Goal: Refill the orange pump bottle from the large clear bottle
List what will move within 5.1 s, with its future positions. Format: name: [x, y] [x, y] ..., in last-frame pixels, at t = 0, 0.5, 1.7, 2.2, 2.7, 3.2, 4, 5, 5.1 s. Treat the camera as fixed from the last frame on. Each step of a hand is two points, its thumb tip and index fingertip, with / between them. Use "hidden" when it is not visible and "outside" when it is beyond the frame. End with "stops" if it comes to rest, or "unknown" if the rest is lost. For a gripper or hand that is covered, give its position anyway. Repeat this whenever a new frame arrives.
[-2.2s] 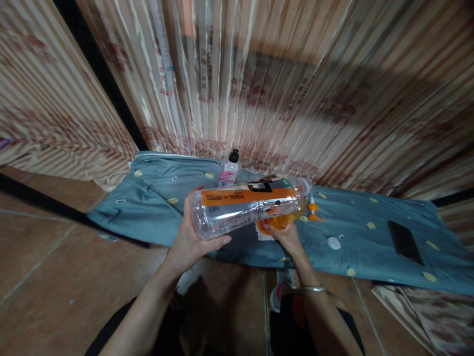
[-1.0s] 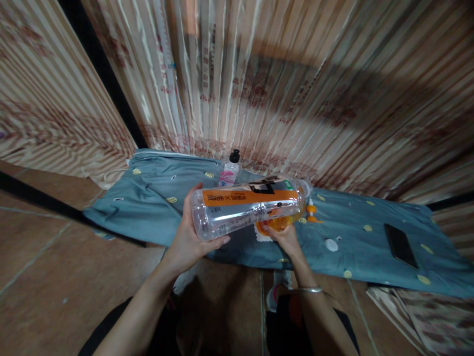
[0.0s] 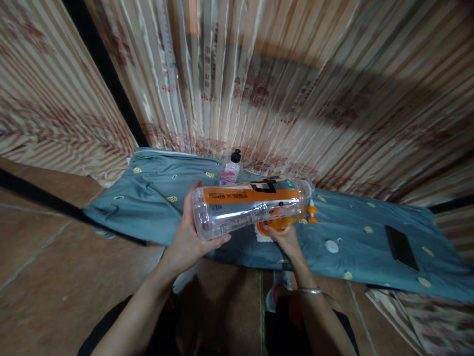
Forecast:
left hand: [234, 234]/[204, 179] [234, 235]/[202, 180] [234, 232]/[209, 189] [233, 232]/[209, 190] [232, 232]/[209, 189] [232, 232]/[208, 186] stops

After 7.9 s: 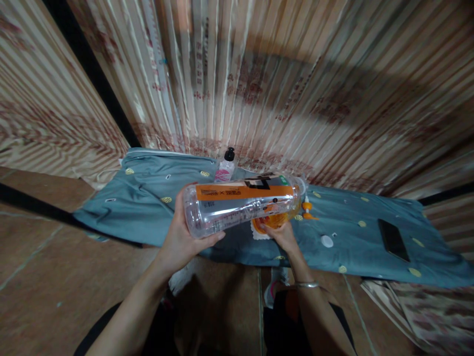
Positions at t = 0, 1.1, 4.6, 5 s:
right hand: [259, 223]/[263, 216] [259, 224]/[264, 215] [316, 232]/[326, 213] [262, 220]/[284, 197]

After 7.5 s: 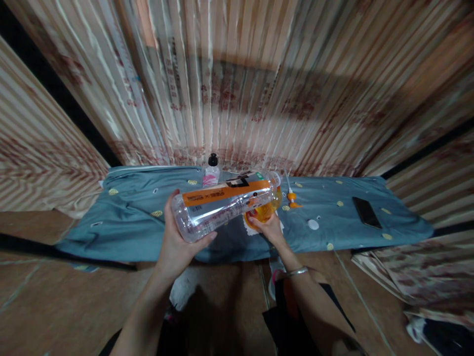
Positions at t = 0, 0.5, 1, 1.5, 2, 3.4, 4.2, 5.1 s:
left hand: [216, 231]/[179, 189] [217, 229]/[186, 194] [217, 228]/[188, 196] [217, 229]/[186, 196] stops

